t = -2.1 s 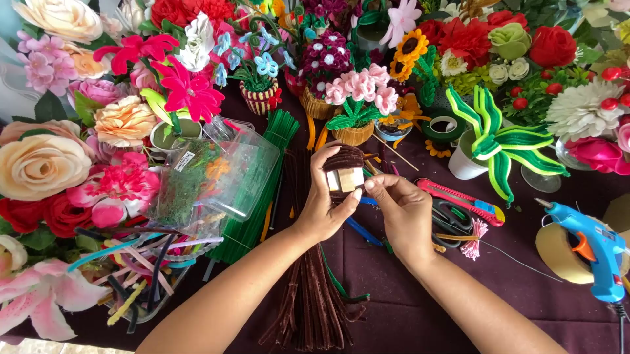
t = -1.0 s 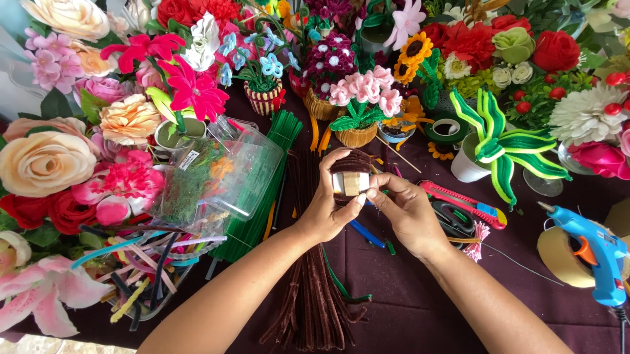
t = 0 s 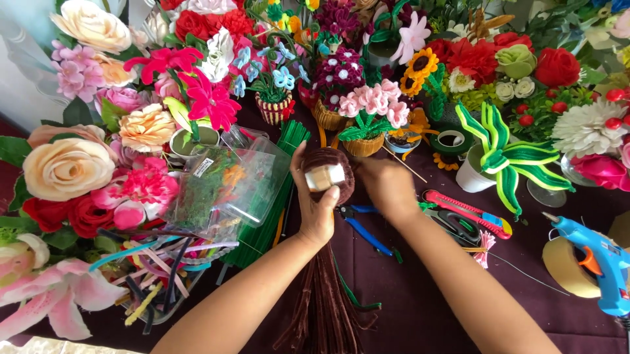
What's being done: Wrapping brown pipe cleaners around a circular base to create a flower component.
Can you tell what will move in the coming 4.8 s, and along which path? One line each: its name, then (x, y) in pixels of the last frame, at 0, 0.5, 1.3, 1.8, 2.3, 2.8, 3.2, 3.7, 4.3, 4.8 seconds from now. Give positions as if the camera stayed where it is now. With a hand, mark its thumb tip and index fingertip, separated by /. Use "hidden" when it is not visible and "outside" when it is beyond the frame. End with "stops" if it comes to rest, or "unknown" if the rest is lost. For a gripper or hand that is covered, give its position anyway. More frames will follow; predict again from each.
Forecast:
round white base wrapped in brown pipe cleaners: (327, 176) (364, 190) (348, 178) (338, 172) (343, 175) (359, 176) (352, 177) (356, 180) stops
brown pipe cleaner: hidden (391, 182) (377, 184) (373, 186) (377, 176) (392, 167) (385, 175) (373, 189) stops
left hand: (340, 187)/(307, 145) (366, 219)/(374, 160) (352, 185)/(360, 154) (338, 176)/(341, 152) (344, 180)/(348, 152) (378, 197)/(355, 151) (373, 196)/(350, 142) (366, 197)/(357, 151) (365, 200)/(361, 151) (365, 199)/(362, 151)
right hand: (355, 170)/(356, 164) (376, 185)/(371, 182) (379, 186)/(366, 181) (381, 182)/(372, 190) (383, 183)/(381, 169) (409, 167)/(400, 158) (395, 176)/(390, 172) (387, 191)/(382, 194) (383, 196)/(379, 201) (384, 195)/(381, 200)

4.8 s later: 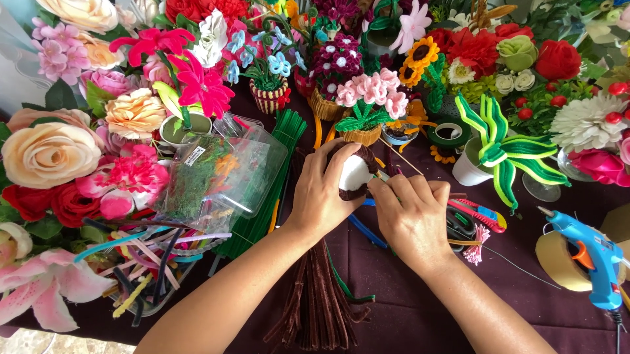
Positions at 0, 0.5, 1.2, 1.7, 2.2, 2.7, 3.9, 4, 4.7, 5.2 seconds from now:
round white base wrapped in brown pipe cleaners: (354, 173) (355, 174) (354, 175) (347, 167) (345, 160) (349, 165) (346, 173) (342, 170) (323, 160) (323, 163)
blue-handled wire cutters: (362, 222) (362, 222) (362, 222) (362, 222) (362, 222) (362, 222) (362, 222) (362, 222) (370, 193) (369, 190)
brown pipe cleaner: (369, 180) (367, 182) (366, 185) (362, 179) (361, 172) (369, 180) (379, 171) (374, 160) (355, 140) (360, 141)
left hand: (361, 191)/(359, 142) (362, 194)/(358, 144) (365, 194)/(356, 145) (367, 187)/(343, 138) (373, 183)/(340, 133) (361, 171)/(346, 141) (360, 177)/(354, 155) (354, 168)/(347, 152) (335, 155)/(321, 138) (330, 162)/(321, 146)
right hand: (381, 187)/(378, 193) (375, 187)/(375, 196) (383, 187)/(369, 189) (383, 185)/(367, 178) (376, 183)/(369, 172) (372, 185)/(371, 177) (389, 178)/(398, 171) (377, 193)/(391, 195) (368, 212)/(375, 181) (370, 197)/(351, 191)

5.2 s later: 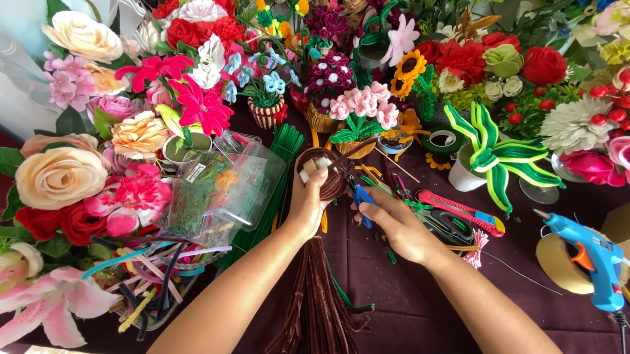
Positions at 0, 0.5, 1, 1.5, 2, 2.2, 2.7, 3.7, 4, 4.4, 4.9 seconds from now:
round white base wrapped in brown pipe cleaners: (320, 173) (323, 176) (323, 176) (307, 171) (327, 179) (341, 186) (346, 190) (340, 184) (343, 185) (323, 173) (343, 188)
blue-handled wire cutters: (360, 198) (361, 199) (361, 199) (354, 202) (362, 227) stops
brown pipe cleaner: (354, 150) (362, 155) (369, 155) hidden hidden hidden hidden hidden hidden hidden hidden
short brown pipe cleaner piece: hidden hidden hidden (399, 181) (399, 181) (399, 181) (399, 181) (399, 181) (399, 181) (388, 177) (377, 172)
left hand: (326, 172)/(317, 157) (332, 176)/(320, 158) (334, 176)/(322, 157) (317, 168)/(299, 151) (333, 178)/(327, 156) (350, 191)/(341, 163) (357, 198)/(351, 164) (365, 200)/(341, 157) (366, 204)/(345, 160) (327, 173)/(311, 149) (347, 196)/(355, 163)
right hand: (365, 205)/(347, 200) (362, 200)/(349, 213) (360, 198)/(354, 223) (349, 216)/(365, 195) (366, 196)/(366, 191) (369, 191)/(364, 182) (367, 190)/(363, 192) (361, 197)/(362, 191) (360, 199)/(357, 194) (365, 195)/(365, 185) (380, 181)/(378, 178)

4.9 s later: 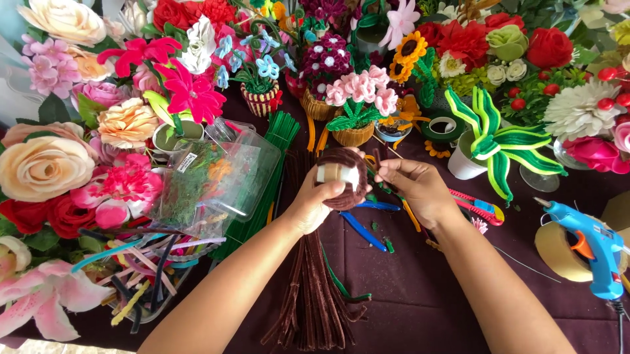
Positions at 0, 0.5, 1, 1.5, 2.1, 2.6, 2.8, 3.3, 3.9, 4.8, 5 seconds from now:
round white base wrapped in brown pipe cleaners: (342, 178) (346, 181) (344, 177) (345, 168) (344, 169) (348, 174) (349, 175) (350, 177) (341, 167) (344, 165) (347, 166)
short brown pipe cleaner piece: (377, 161) (376, 174) (388, 154) (366, 169) (362, 173) (362, 181) (359, 186) (358, 187) (360, 174) (359, 175) (363, 177)
left hand: (346, 186)/(354, 152) (349, 190)/(364, 163) (357, 184)/(353, 144) (371, 189)/(335, 139) (369, 191)/(340, 134) (352, 193)/(351, 139) (353, 194)/(354, 142) (353, 195)/(355, 143) (363, 185)/(336, 136) (363, 180)/(344, 139) (360, 176)/(346, 140)
right hand: (380, 170)/(378, 167) (371, 180)/(373, 169) (403, 157)/(396, 151) (383, 168)/(381, 165) (374, 176)/(369, 171) (373, 182)/(374, 182) (368, 184)/(372, 187) (368, 184)/(370, 187) (373, 178)/(364, 170) (364, 181)/(359, 177) (363, 183)/(366, 175)

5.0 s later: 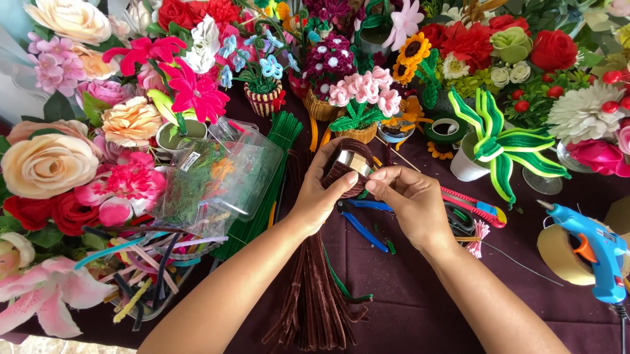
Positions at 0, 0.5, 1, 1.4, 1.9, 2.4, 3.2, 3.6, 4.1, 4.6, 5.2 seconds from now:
round white base wrapped in brown pipe cleaners: (348, 167) (353, 172) (349, 183) (328, 167) (319, 164) (323, 165) (324, 165) (314, 162) (329, 169) (341, 176) (341, 175)
blue-handled wire cutters: (361, 217) (361, 217) (361, 217) (354, 211) (364, 193) (359, 193) (360, 193) (360, 196) (360, 220) stops
short brown pipe cleaner piece: (364, 178) (369, 180) (366, 179) (342, 159) (337, 154) (343, 158) (343, 159) hidden hidden hidden hidden
left hand: (361, 177)/(347, 141) (337, 162)/(357, 143) (357, 182)/(360, 160) (335, 161)/(326, 143) (326, 158)/(311, 140) (333, 163)/(316, 140) (336, 163)/(318, 140) (321, 160)/(301, 142) (343, 176)/(325, 144) (362, 193)/(344, 153) (359, 191)/(341, 155)
right hand: (364, 184)/(367, 176) (366, 186)/(378, 175) (366, 187)/(376, 173) (359, 240)/(365, 199) (368, 198)/(353, 191) (368, 195)/(350, 194) (359, 188)/(353, 212) (354, 203)/(369, 189) (371, 180)/(363, 180) (365, 184)/(360, 186) (361, 184)/(357, 185)

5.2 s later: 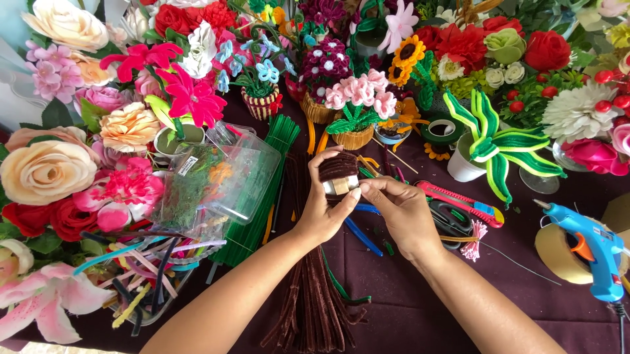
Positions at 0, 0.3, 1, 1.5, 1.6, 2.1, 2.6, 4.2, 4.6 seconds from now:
round white base wrapped in brown pipe cleaners: (339, 177) (340, 177) (341, 177) (342, 179) (343, 176) (330, 170) (327, 169) (323, 166) (284, 143)
long brown pipe cleaner: hidden hidden hidden hidden hidden (313, 277) (310, 282) hidden (349, 272)
left hand: (357, 192)/(338, 156) (359, 192)/(340, 156) (361, 195)/(341, 157) (361, 197)/(343, 159) (359, 193)/(342, 154) (311, 152)/(326, 143) (313, 152)/(327, 145) (304, 142)/(320, 146) (251, 137)/(279, 113)
right hand: (359, 186)/(355, 186) (356, 189)/(357, 186) (359, 186)/(359, 187) (357, 188)/(352, 189) (361, 189)/(356, 186) (318, 282)/(316, 280) (323, 290)/(322, 289) (519, 214)/(509, 218) (363, 183)/(367, 183)

